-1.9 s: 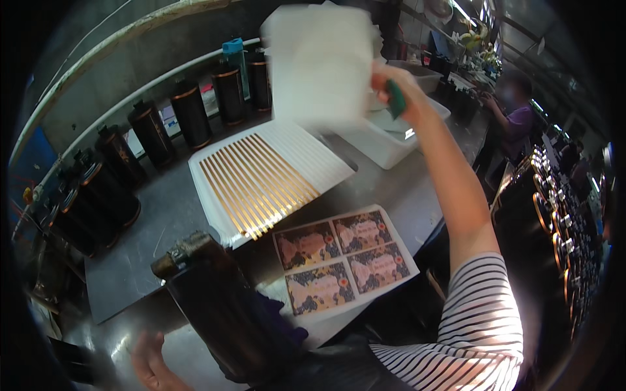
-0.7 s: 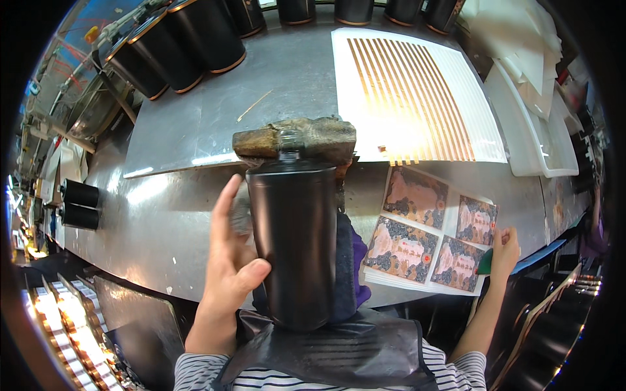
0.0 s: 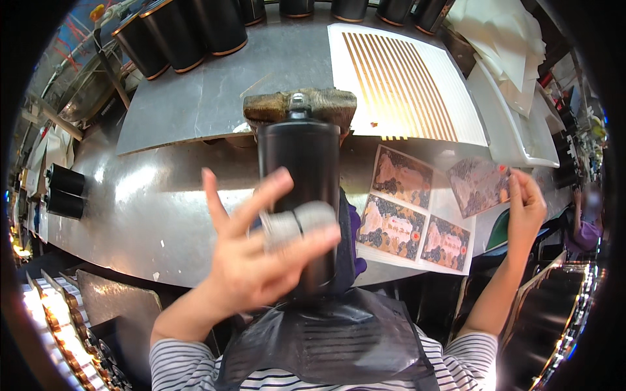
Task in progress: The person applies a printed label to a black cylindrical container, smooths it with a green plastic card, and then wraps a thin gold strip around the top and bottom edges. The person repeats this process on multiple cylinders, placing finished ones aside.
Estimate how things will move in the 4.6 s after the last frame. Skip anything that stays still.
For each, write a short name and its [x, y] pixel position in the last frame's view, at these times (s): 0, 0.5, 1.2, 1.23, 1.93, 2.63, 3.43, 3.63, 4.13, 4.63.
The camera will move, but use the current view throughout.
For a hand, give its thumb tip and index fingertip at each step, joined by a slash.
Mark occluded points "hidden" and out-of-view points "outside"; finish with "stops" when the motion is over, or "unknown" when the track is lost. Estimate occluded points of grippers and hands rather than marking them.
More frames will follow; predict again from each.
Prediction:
black cylindrical bottle: [299, 191] [303, 191] [302, 200] [302, 200] [302, 200] [302, 200] [298, 197] [299, 199] [307, 202] [308, 200]
green plastic card: [499, 231] [490, 354] [389, 204] [388, 203] [372, 301] [376, 301] [366, 285] [366, 264] [360, 255] [360, 258]
printed dragon label: [479, 186] [359, 356] [306, 207] [306, 206] [303, 203] [304, 201] [301, 204] [303, 205] [312, 209] [309, 207]
left hand: [293, 250]/[333, 228] [239, 223]/[274, 178] [266, 146]/[255, 163] [266, 146]/[255, 163] [278, 266]/[259, 271] [272, 265]/[258, 271] [326, 277]/[247, 175] [270, 225]/[241, 145] [265, 136]/[271, 119] [253, 164]/[252, 122]
right hand: [510, 179]/[508, 173] [473, 280]/[455, 243] [334, 145]/[345, 145] [334, 144]/[345, 144] [338, 255]/[342, 258] [338, 261]/[346, 267] [324, 288]/[336, 170] [330, 250]/[357, 146] [332, 228]/[347, 141] [332, 255]/[349, 144]

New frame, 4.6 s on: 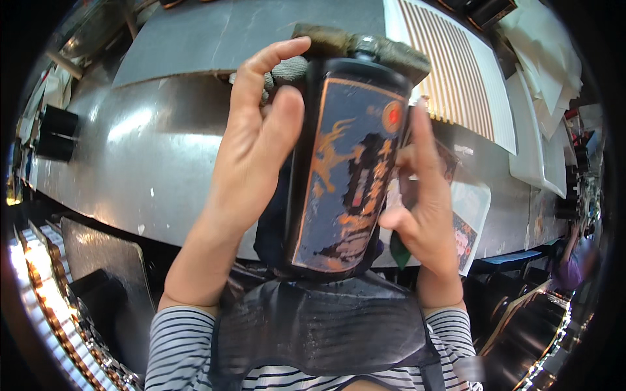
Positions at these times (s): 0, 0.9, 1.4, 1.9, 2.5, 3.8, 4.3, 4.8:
black cylindrical bottle: [342, 166] [360, 162] [361, 165] [352, 147] [338, 166] [322, 154] [330, 157] [323, 158]
green plastic card: [399, 248] [462, 241] [415, 38] [322, 236] hidden [336, 309] [449, 100] [341, 266]
printed dragon label: [357, 176] [321, 157] stops
left hand: [306, 104]/[301, 57] [317, 285]/[296, 146] [319, 257]/[293, 156] [242, 204]/[255, 159] [323, 275]/[282, 164] [331, 242]/[272, 151] [326, 246]/[253, 149] [302, 239]/[271, 151]
right hand: [369, 239]/[405, 113] [487, 161]/[439, 117] [419, 83]/[425, 51] [393, 227]/[385, 196] [429, 139]/[445, 126] [378, 256]/[386, 232] [420, 123]/[421, 115] [379, 265]/[378, 268]

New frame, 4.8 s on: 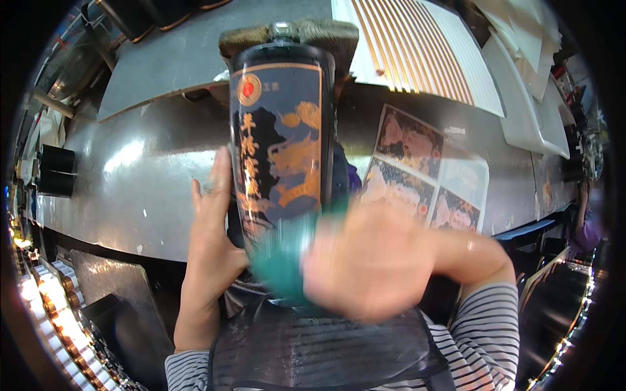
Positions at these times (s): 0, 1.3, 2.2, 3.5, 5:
black cylindrical bottle: [282, 156] [300, 160] [385, 93] [385, 93] [251, 121]
green plastic card: [284, 259] [461, 193] hidden [396, 113] [396, 121]
thin gold strip: hidden hidden [469, 130] [283, 75] [289, 84]
left hand: [277, 241]/[230, 159] [244, 171]/[210, 91] [449, 195]/[438, 202] [243, 73]/[220, 88] [288, 146]/[241, 82]
right hand: [331, 256]/[326, 258] [486, 176]/[462, 182] [478, 208]/[494, 188] [326, 77]/[343, 71] [334, 76]/[357, 76]

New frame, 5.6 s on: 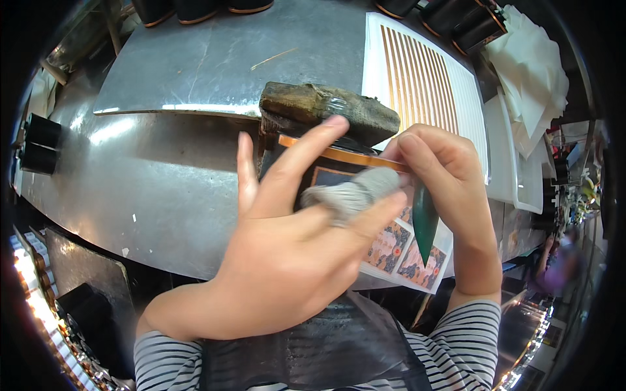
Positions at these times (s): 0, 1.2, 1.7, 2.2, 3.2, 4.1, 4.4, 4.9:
black cylindrical bottle: [308, 181] [340, 234] [325, 228] [321, 226] [320, 227] [331, 224] [326, 224] [335, 242]
green plastic card: [424, 220] [423, 230] [419, 235] [425, 229] [413, 236] [396, 236] [396, 233] [392, 268]
thin gold strip: [342, 155] [358, 163] [327, 151] [312, 143] [324, 150] [332, 156] [314, 150] [359, 158]
left hand: [340, 244]/[366, 166] [322, 242]/[333, 161] [339, 248]/[259, 132] [340, 245]/[357, 157] [329, 232]/[265, 131] [309, 228]/[298, 150] [341, 230]/[359, 155] [299, 184]/[330, 138]
right hand: [400, 141]/[390, 165] [397, 165]/[391, 172] [389, 168]/[388, 169] [402, 159]/[394, 167] [384, 166]/[385, 170] [365, 161]/[370, 166] [377, 165]/[376, 160] [371, 215]/[379, 156]

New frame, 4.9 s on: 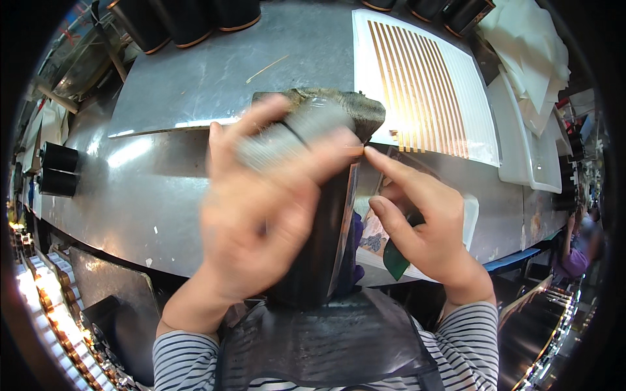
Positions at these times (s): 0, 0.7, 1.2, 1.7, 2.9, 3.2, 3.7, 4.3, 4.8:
black cylindrical bottle: [323, 230] [307, 225] [317, 222] [322, 235] [346, 256] stops
green plastic card: [396, 258] [395, 253] [289, 162] [437, 146] [411, 328] [403, 348] [357, 335] [355, 328] [354, 329]
thin gold strip: [352, 152] [301, 152] [312, 138] [312, 138] [312, 138] [312, 138] hidden hidden hidden
thin gold strip: hidden hidden hidden hidden [435, 245] [346, 324] [308, 296] [301, 290] [287, 287]
left hand: [290, 180]/[316, 135] [310, 159]/[296, 136] [317, 211]/[259, 139] [303, 212]/[365, 166] [389, 315]/[388, 307] [315, 327]/[318, 325] [281, 293]/[268, 297] [275, 289]/[259, 257] [290, 312]/[309, 304]
right hand: [372, 207]/[372, 147] [375, 204]/[372, 134] [325, 131]/[305, 114] [447, 154]/[447, 130] [406, 321]/[426, 306] [367, 321]/[362, 305] [329, 298]/[338, 293] [327, 292]/[345, 289] [329, 294]/[348, 290]

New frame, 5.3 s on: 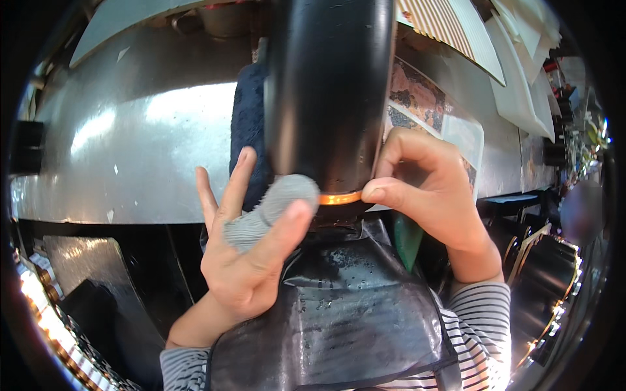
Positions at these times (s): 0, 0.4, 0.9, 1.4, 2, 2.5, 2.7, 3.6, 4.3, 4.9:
black cylindrical bottle: [328, 98] [340, 92] [325, 95] [336, 77] [333, 95] [339, 97] [342, 78] [333, 89] [332, 98] [335, 99]
green plastic card: [407, 239] [410, 226] [413, 239] [421, 232] [417, 231] [415, 228] [427, 242] [423, 228] [423, 231] [420, 234]
thin gold strip: [339, 198] [356, 186] [310, 194] [377, 178] [318, 196] [346, 193] [378, 187] [267, 183] [325, 198] [310, 195]
left hand: [283, 227]/[304, 194] [299, 226]/[331, 206] [277, 191]/[243, 135] [336, 202]/[338, 153] [325, 219]/[361, 209] [293, 230]/[321, 211] [328, 212]/[358, 161] [349, 201]/[382, 174] [327, 214]/[365, 199] [308, 224]/[348, 209]
right hand: [358, 188]/[388, 184] [368, 160]/[377, 177] [362, 187]/[373, 184] [379, 168]/[379, 172] [382, 158]/[374, 175] [383, 157]/[375, 175] [386, 183]/[388, 184] [389, 158]/[375, 166] [386, 170]/[379, 175] [377, 173]/[374, 177]

